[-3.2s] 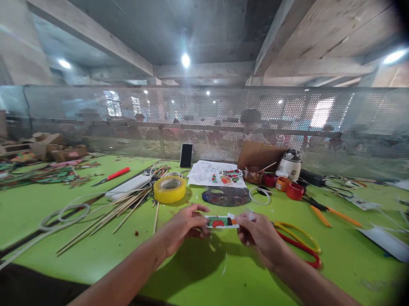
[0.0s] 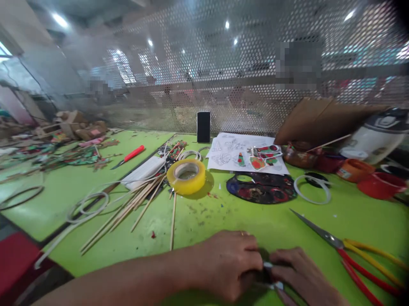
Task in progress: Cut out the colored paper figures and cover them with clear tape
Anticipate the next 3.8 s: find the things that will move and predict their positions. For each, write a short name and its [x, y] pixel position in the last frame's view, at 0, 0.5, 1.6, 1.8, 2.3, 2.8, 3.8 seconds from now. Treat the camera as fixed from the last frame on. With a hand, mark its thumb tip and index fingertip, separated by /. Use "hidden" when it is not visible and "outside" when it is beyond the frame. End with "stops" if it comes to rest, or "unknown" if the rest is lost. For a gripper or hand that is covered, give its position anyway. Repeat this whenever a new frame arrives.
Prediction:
colored paper figure cutout: [267, 274] [266, 269] [252, 267] [252, 267] [252, 267] [248, 268] [282, 203]
thin white tape roll: [312, 189] [312, 189] [314, 182] [308, 182] [247, 229] [225, 225] [202, 282]
left hand: [254, 282]/[253, 280] [257, 266]/[255, 266] [257, 237]/[253, 230] [253, 224]/[253, 224] [247, 233]/[243, 244] [230, 217]/[214, 231] [217, 303]/outside
right hand: [280, 284]/[266, 276] [278, 289]/[267, 279] [307, 189]/[309, 187] [312, 207]/[308, 210] [281, 261]/[276, 259] [268, 278]/[259, 273] [297, 220]/[295, 210]

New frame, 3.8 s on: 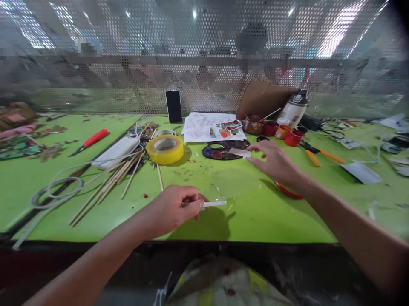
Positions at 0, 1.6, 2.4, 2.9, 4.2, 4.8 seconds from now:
thin white tape roll: [192, 203] hidden [176, 186] [185, 184] [188, 182] [188, 182]
left hand: [203, 205]/[201, 215] [205, 198]/[216, 202] [198, 204]/[208, 204] [199, 203]/[209, 203] [201, 201]/[212, 198] [199, 201]/[210, 200]
right hand: [248, 157]/[247, 153] [241, 188]/[243, 195] [241, 189]/[245, 196] [242, 190]/[246, 195] [244, 187]/[247, 191] [225, 191]/[235, 181]

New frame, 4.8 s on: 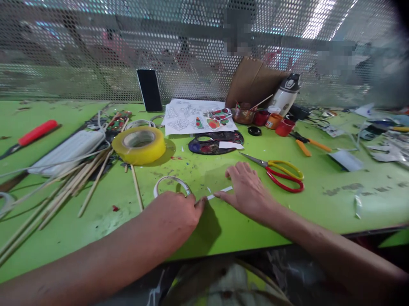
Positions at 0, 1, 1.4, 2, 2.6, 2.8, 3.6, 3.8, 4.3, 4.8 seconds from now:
left hand: [187, 209]/[200, 206] [185, 208]/[203, 200] [190, 209]/[200, 206] [214, 211]/[221, 193] [219, 210]/[220, 194] [219, 210]/[220, 194] [218, 208]/[221, 191] [218, 209]/[220, 190] [213, 211]/[216, 193] [194, 207]/[211, 194]
right hand: [217, 192]/[228, 180] [232, 185]/[233, 190] [235, 185]/[232, 190] [234, 186]/[232, 191] [235, 199]/[234, 207] [237, 201]/[236, 205] [238, 232]/[237, 249] [232, 247]/[232, 265] [239, 187]/[244, 193] [237, 180]/[242, 184]

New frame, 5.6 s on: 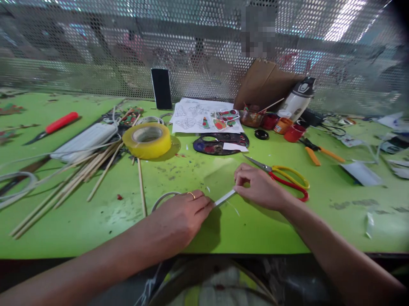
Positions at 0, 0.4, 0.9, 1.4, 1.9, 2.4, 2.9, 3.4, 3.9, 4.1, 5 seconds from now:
thin white tape roll: [167, 201] [168, 200] [168, 201] [167, 202] [167, 200] [167, 199] [167, 198] [165, 196] [169, 232] [171, 223] [178, 208]
red and yellow scissors: [284, 178] [284, 178] [284, 178] [284, 178] [284, 178] [284, 178] [284, 178] [284, 178] [284, 178] [278, 176] [277, 236]
left hand: [203, 218]/[213, 210] [202, 217]/[210, 214] [201, 216]/[208, 215] [202, 216]/[205, 217] [204, 215]/[208, 214] [204, 214]/[205, 213] [204, 212]/[208, 211] [197, 213]/[209, 214] [198, 211]/[212, 212] [200, 204]/[211, 209] [210, 199]/[211, 203]
right hand: [237, 187]/[241, 192] [237, 186]/[239, 191] [238, 186]/[240, 192] [237, 186]/[239, 192] [231, 185]/[236, 182] [227, 189]/[234, 174] [235, 181]/[236, 166] [242, 178]/[239, 172] [240, 194]/[236, 193] [277, 184]/[271, 180] [300, 250]/[260, 218]

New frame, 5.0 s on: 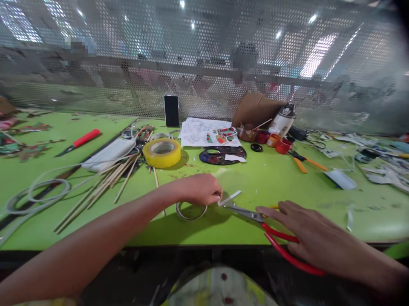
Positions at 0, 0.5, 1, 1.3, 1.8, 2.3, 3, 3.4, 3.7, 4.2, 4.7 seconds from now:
thin white tape roll: [191, 208] [192, 209] [182, 199] [180, 188] [189, 176] [198, 165] [187, 168] stops
red and yellow scissors: [275, 229] [261, 228] [266, 226] [277, 179] [267, 173] [274, 178] stops
left hand: [218, 199]/[219, 203] [216, 199]/[218, 204] [207, 186]/[209, 190] [196, 174]/[202, 169] [186, 147]/[193, 134] [206, 152]/[209, 146] [216, 182]/[220, 181] [229, 197]/[236, 195] [230, 196]/[239, 187] stops
right hand: [294, 239]/[260, 214] [277, 239]/[247, 213] [282, 234]/[256, 209] [277, 181]/[273, 170] [261, 175]/[259, 172] [241, 186]/[237, 179] [239, 179]/[238, 184] [243, 188]/[239, 188] [244, 188]/[240, 190] [244, 188]/[239, 189] [242, 187]/[240, 187]

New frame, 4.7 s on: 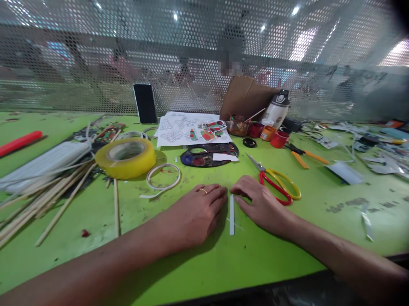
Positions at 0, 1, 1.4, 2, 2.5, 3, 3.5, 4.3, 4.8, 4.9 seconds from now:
colored paper figure cutout: [225, 157] [225, 157] [225, 157] [225, 157] [225, 157] [225, 157] [225, 157] [225, 157] [219, 148] [217, 149]
white tape backing strip: [232, 214] [232, 214] [232, 214] [232, 219] [245, 236] [268, 261] hidden hidden hidden hidden
left hand: [222, 215]/[231, 197] [222, 213]/[232, 200] [221, 215]/[232, 202] [221, 214]/[232, 203] [221, 216]/[230, 201] [223, 214]/[231, 203] [211, 211]/[227, 195] [215, 214]/[220, 209] [217, 251]/[231, 214] [212, 245]/[233, 220]
right hand: [236, 196]/[233, 196] [233, 193]/[235, 198] [237, 186]/[241, 193] [239, 199]/[244, 203] [274, 267]/[279, 261] [298, 263]/[314, 251] [291, 253]/[287, 257] [280, 250]/[286, 258] [228, 149]/[229, 151] [219, 147]/[219, 146]

